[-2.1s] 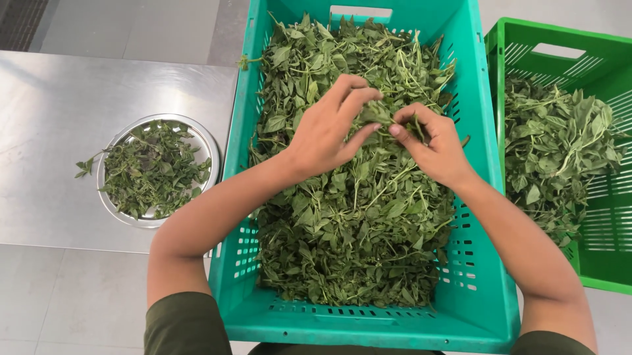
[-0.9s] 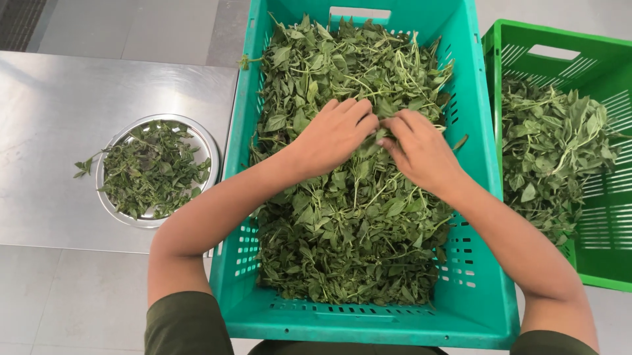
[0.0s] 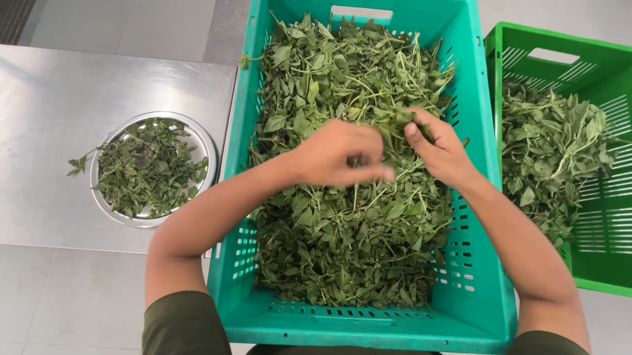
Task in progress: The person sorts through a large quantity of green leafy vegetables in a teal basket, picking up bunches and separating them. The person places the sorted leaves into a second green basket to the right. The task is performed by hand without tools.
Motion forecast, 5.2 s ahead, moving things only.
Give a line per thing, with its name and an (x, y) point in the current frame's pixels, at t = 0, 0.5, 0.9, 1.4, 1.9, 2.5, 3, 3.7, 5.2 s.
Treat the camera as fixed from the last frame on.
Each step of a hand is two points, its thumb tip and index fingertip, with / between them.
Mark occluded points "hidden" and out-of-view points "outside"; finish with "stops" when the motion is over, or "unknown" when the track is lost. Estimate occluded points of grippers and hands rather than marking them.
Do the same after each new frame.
leafy green sprig: (399, 130) (381, 135) (413, 189) (404, 115) (419, 123) (404, 144) (406, 143) (390, 164) (471, 114)
left hand: (384, 181)/(366, 170) (371, 143)/(367, 133) (372, 199)/(356, 196) (363, 201)/(382, 208) (378, 148)/(388, 130) (365, 163)/(372, 158) (348, 185)/(358, 184) (380, 154)/(386, 140) (353, 263)/(357, 259)
right hand: (409, 126)/(393, 124) (384, 146)/(385, 137) (414, 173)/(405, 170) (414, 129)/(413, 88) (436, 123)/(414, 98) (387, 168)/(391, 144) (423, 157)/(403, 118) (404, 128)/(385, 126) (504, 101)/(496, 99)

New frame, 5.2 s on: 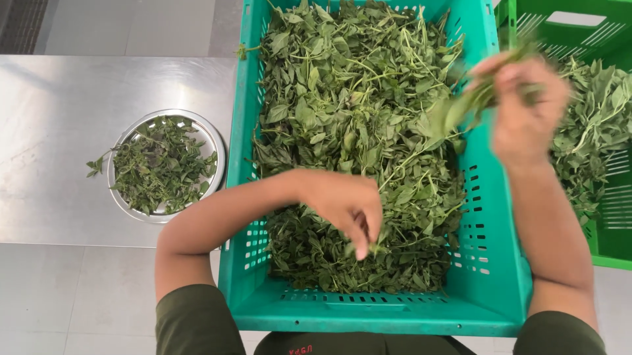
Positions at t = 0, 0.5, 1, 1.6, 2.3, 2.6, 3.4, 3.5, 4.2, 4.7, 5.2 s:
leafy green sprig: hidden hidden (361, 116) (382, 106) (383, 124) (428, 124) (385, 115) (386, 113) (411, 95) (395, 105) hidden
left hand: (360, 253)/(364, 248) (355, 139)/(370, 138) (366, 97)/(373, 89) (377, 107)/(379, 84) (378, 129)/(368, 124) (366, 182)/(359, 185) (376, 115)/(371, 105) (372, 116)/(373, 101) (379, 201)/(361, 178) (377, 111)/(377, 112) (365, 99)/(365, 89)
right hand: (515, 77)/(506, 75) (524, 94)/(542, 77) (366, 147)/(384, 135) (392, 129)/(389, 97) (384, 126)/(395, 124) (417, 110)/(416, 127) (385, 118)/(388, 109) (384, 119)/(393, 114) (424, 92)/(415, 69) (396, 116)/(406, 87) (563, 61)/(601, 31)

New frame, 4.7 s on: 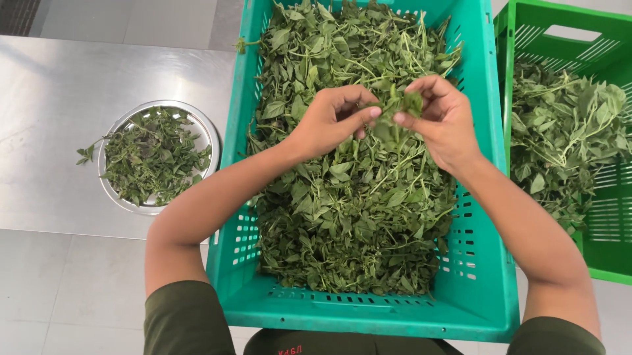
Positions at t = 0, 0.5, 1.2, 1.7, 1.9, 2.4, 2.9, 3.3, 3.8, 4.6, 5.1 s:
leafy green sprig: hidden hidden (356, 134) (387, 90) (374, 107) (389, 114) (375, 165) (386, 134) (387, 130) (375, 131) (390, 68)
left hand: (377, 115)/(377, 116) (366, 103)/(366, 93) (367, 129)/(361, 119) (368, 112)/(371, 82) (368, 121)/(382, 92) (375, 112)/(385, 91) (383, 144)/(373, 145) (360, 192)/(363, 182) (383, 138)/(371, 125) (372, 98)/(353, 112) (374, 141)/(379, 135)
right hand: (395, 122)/(407, 93) (562, 75)/(599, 48) (391, 125)/(369, 101) (414, 98)/(409, 91) (388, 122)/(389, 105) (395, 119)/(390, 109) (403, 153)/(401, 150) (399, 143)/(393, 137) (376, 144)/(390, 134) (382, 139)/(384, 119) (407, 108)/(402, 102)

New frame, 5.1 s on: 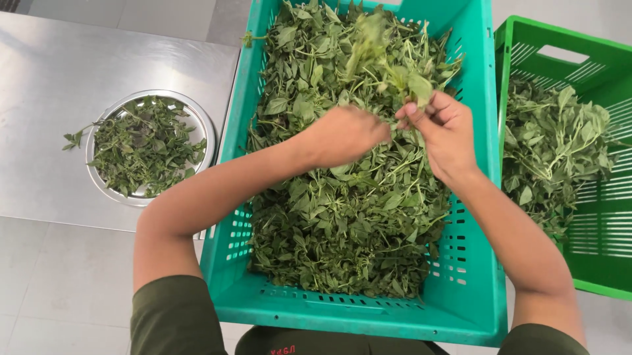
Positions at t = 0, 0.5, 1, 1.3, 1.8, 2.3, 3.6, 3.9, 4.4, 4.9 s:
leafy green sprig: (393, 69) (414, 56) (392, 98) (393, 108) (429, 195) hidden hidden hidden hidden hidden
leafy green sprig: hidden hidden hidden hidden hidden hidden (419, 80) (391, 80) (383, 104) (428, 95)
left hand: (374, 140)/(378, 134) (392, 133)/(374, 124) (373, 108)/(364, 104) (382, 112)/(377, 98) (358, 250)/(343, 246) (358, 142)/(367, 139) (367, 103)/(369, 99) (371, 90)/(370, 60) (364, 109)/(371, 96) (335, 227)/(354, 229)
right hand: (407, 109)/(403, 103) (421, 99)/(417, 93) (401, 130)/(388, 108) (399, 116)/(393, 125) (435, 186)/(435, 181) unknown

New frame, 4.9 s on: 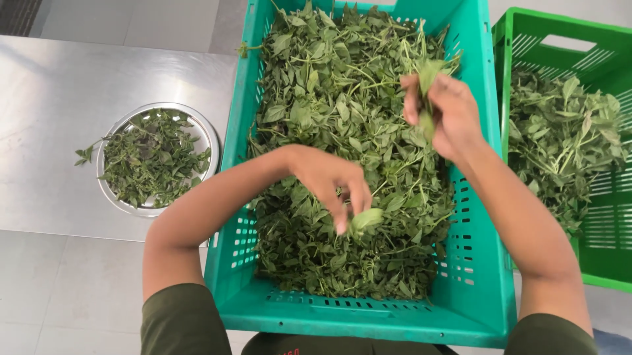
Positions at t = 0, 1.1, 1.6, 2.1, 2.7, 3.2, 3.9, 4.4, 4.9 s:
leafy green sprig: hidden (374, 128) (380, 102) (413, 95) (379, 119) (397, 117) (421, 102) (550, 45) hidden
left hand: (337, 231)/(356, 233) (361, 134)/(363, 130) (359, 103)/(368, 71) (361, 118)/(362, 115) (374, 124)/(372, 121) (359, 96)/(362, 102) (339, 56)/(347, 62) (375, 120)/(378, 108) (332, 138)/(340, 130)
right hand: (427, 93)/(409, 101) (386, 140)/(379, 124) (394, 109)/(394, 103) (432, 80)/(434, 72) (384, 124)/(384, 117) (407, 114)/(409, 104) (426, 84)/(426, 82) (565, 50)/(571, 46) (564, 116)/(587, 97)

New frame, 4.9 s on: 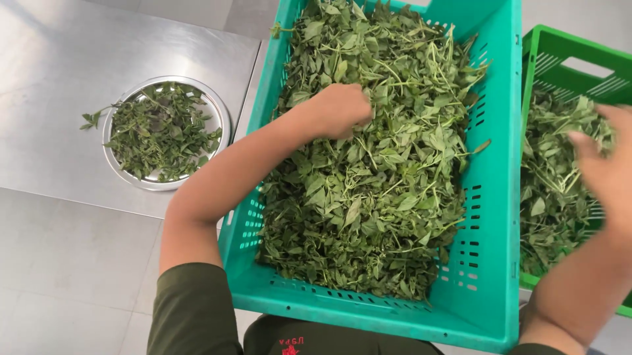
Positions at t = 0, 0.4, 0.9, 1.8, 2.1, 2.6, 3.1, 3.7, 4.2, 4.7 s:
leafy green sprig: hidden hidden (403, 82) (416, 82) (403, 83) (426, 159) (416, 84) (511, 42) (555, 121) hidden
left hand: (346, 132)/(355, 125) (324, 81)/(340, 65) (337, 41)/(345, 27) (383, 82)/(385, 75) (392, 87)/(393, 64) (380, 152)/(367, 151) (376, 150)/(368, 146) (324, 99)/(326, 88) (336, 137)/(319, 124) (351, 100)/(346, 100)
right hand: (578, 134)/(603, 118) (356, 145)/(357, 100) (385, 118)/(392, 87) (405, 95)/(404, 84) (402, 98)/(408, 86) (420, 135)/(418, 142) (437, 63)/(414, 59) (521, 35)/(519, 14) (507, 144)/(535, 129) (365, 121)/(385, 98)

